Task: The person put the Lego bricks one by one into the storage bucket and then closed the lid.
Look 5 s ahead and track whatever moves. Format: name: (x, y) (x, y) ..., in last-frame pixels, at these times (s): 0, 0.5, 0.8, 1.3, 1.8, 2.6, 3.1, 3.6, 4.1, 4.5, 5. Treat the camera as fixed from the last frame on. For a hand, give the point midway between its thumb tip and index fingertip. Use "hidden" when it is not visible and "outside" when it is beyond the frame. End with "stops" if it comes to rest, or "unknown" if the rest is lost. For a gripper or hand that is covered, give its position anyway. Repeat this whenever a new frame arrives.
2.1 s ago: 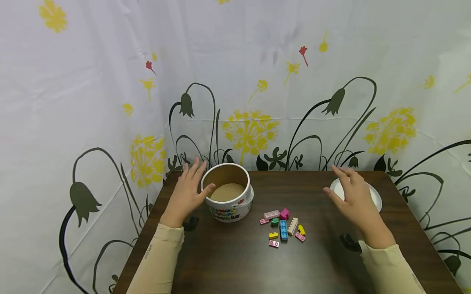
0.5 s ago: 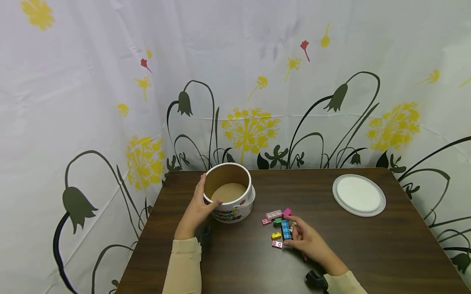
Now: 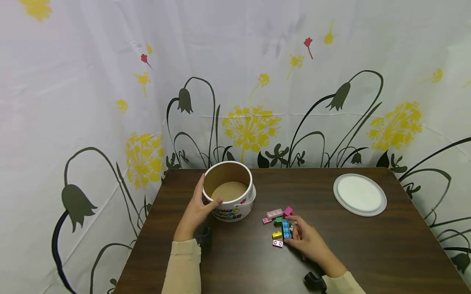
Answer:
blue Lego brick: (286, 228) (304, 216) (314, 208) (300, 203) (295, 212) (250, 162) (223, 169) (223, 169) (223, 190) stops
long tan Lego brick: (286, 233) (299, 218) (309, 210) (295, 205) (288, 221) stops
right hand: (274, 226) (293, 214) (304, 208) (289, 203) (283, 212) (239, 162) (214, 167) (213, 168) (214, 167) (219, 168) (235, 169)

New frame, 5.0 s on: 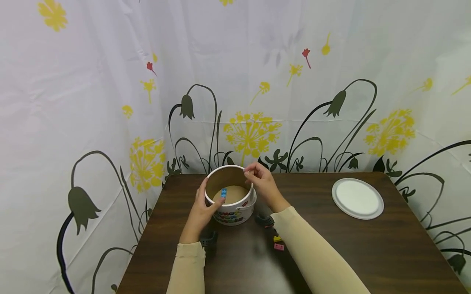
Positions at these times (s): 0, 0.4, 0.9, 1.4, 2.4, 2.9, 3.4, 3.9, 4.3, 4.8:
small yellow Lego brick: (306, 230) (306, 230) (306, 230) (306, 230) (306, 230) (307, 229) (313, 224) (320, 219) (315, 218) (308, 201)
right hand: (236, 172) (255, 179) (283, 196) (299, 217) (296, 228) (295, 229) (302, 224) (307, 217) (303, 218) (295, 200)

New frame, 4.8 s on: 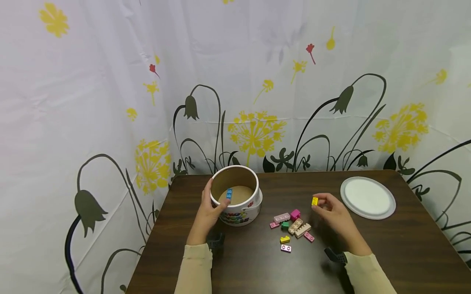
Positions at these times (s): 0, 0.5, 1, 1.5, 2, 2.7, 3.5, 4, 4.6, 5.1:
small yellow Lego brick: (315, 201) (267, 166) (233, 158) (231, 162) hidden hidden hidden hidden hidden hidden
right hand: (301, 200) (255, 165) (222, 158) (220, 164) (220, 162) (222, 165) (222, 177) (237, 182) (276, 189) (301, 211)

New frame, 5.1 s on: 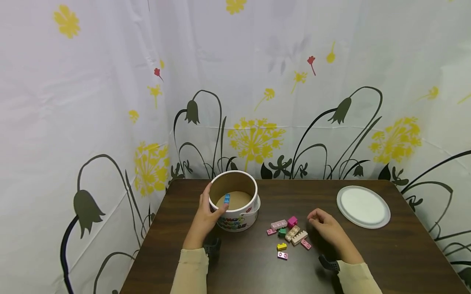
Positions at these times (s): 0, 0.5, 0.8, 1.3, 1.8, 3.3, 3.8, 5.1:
long cream Lego brick: (300, 238) (300, 238) (298, 239) (298, 240) (297, 238) (303, 218) (265, 179) (221, 202)
right hand: (299, 217) (297, 225) (293, 230) (292, 236) (293, 234) (296, 210) (259, 173) (227, 160)

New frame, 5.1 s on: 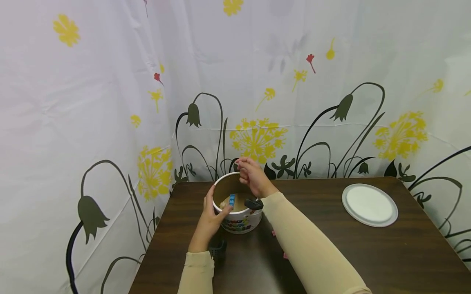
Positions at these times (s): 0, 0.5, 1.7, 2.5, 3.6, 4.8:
right hand: (229, 162) (227, 165) (251, 174) (305, 200) (287, 219) (289, 218)

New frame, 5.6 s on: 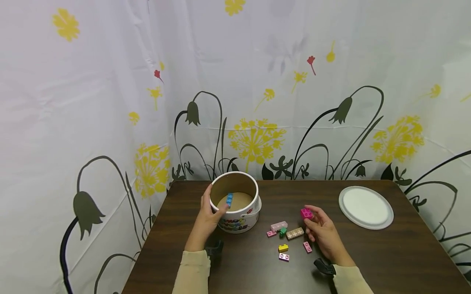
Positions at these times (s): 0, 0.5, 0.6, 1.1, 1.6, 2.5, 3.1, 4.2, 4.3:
magenta square Lego brick: (306, 213) (302, 206) (294, 204) (254, 175) (234, 171) (232, 176) (221, 202) stops
right hand: (295, 211) (289, 205) (282, 203) (245, 170) (226, 166) (222, 168) (222, 173) (250, 179) (258, 182)

